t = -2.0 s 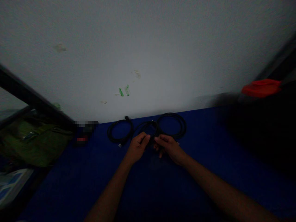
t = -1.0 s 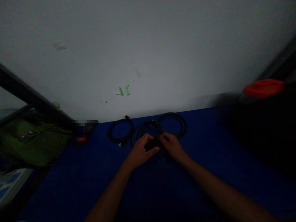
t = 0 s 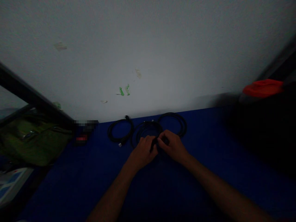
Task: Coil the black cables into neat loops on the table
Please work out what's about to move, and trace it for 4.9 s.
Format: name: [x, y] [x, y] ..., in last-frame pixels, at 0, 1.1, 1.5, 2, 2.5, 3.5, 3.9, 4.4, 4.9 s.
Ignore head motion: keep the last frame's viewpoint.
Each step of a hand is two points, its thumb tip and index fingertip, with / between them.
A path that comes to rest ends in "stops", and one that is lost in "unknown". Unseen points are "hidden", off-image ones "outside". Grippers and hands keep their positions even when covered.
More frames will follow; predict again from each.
left hand: [156, 146]/[157, 140] [153, 138]/[149, 149] [153, 140]/[149, 148] [153, 139]/[150, 145] [154, 140]/[151, 146] [156, 141]/[152, 146] [155, 140]/[152, 147] [153, 140]/[151, 146] [152, 139]/[152, 146]
right hand: [158, 139]/[159, 140] [156, 145]/[155, 147] [156, 147]/[154, 147] [155, 146]/[153, 144] [155, 144]/[154, 145] [154, 142]/[157, 145] [156, 139]/[158, 142] [158, 144]/[153, 142] [156, 142]/[158, 141]

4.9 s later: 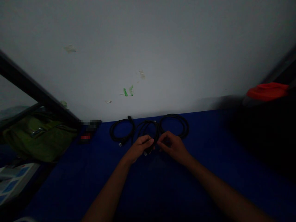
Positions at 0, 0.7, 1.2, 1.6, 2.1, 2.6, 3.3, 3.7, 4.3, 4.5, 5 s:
coiled black cable: [145, 134] [145, 133] [145, 134] [145, 133] [145, 133] [146, 132] [146, 132] [145, 132] [146, 132] [146, 133] [125, 125]
left hand: [154, 139]/[154, 146] [155, 141]/[152, 145] [155, 142]/[152, 146] [155, 140]/[152, 145] [155, 139]/[152, 144] [157, 139]/[154, 144] [154, 137]/[151, 143] [155, 138]/[152, 143] [156, 139]/[153, 144] [156, 139]/[153, 144] [140, 131]/[138, 133]
right hand: [158, 142]/[160, 142] [157, 147]/[161, 149] [159, 146]/[161, 148] [158, 142]/[159, 143] [157, 142]/[157, 146] [157, 141]/[158, 147] [159, 145]/[154, 142] [159, 144]/[155, 145] [157, 143]/[159, 145] [157, 145]/[157, 144] [164, 136]/[165, 131]

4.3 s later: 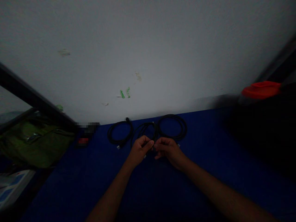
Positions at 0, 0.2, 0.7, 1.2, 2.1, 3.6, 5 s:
coiled black cable: [143, 134] [144, 135] [123, 128] [115, 132] stops
coiled black cable: [172, 126] [172, 126] [172, 127] [171, 128] [151, 137] [149, 134] [146, 136]
left hand: [154, 141]/[151, 146] [154, 141]/[151, 146] [138, 133]/[136, 136] [123, 129]/[123, 131] [156, 145]/[154, 151] [156, 143]/[155, 149] [155, 145]/[156, 145]
right hand: [155, 145]/[157, 147] [155, 146]/[155, 146] [163, 137]/[163, 132] [167, 135]/[168, 135] [158, 144]/[159, 131] [157, 143]/[159, 146] [155, 145]/[155, 142]

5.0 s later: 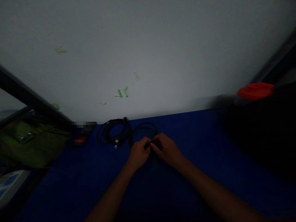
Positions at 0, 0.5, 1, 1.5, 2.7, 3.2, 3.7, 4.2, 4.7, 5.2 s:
left hand: [153, 144]/[153, 145] [152, 144]/[154, 145] [152, 146]/[151, 150] [150, 140]/[150, 149] stops

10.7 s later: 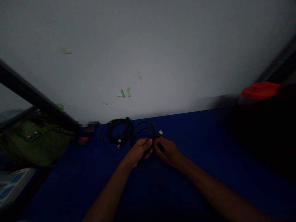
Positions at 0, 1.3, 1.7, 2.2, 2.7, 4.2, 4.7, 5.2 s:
coiled black cable: [143, 135] [144, 134] [144, 134] [142, 135] [143, 135] [119, 129] [117, 132] [116, 134]
left hand: [154, 139]/[152, 148] [155, 139]/[153, 147] [155, 139]/[153, 147] [154, 138]/[152, 147] [155, 139]/[153, 147] [131, 131]/[130, 136] [127, 130]/[125, 133] [156, 144]/[155, 146]
right hand: [155, 147]/[154, 148] [155, 141]/[157, 148] [156, 140]/[158, 144] [156, 146]/[154, 145] [156, 144]/[155, 147] [154, 146]/[154, 148] [154, 145]/[156, 147] [159, 138]/[163, 142]

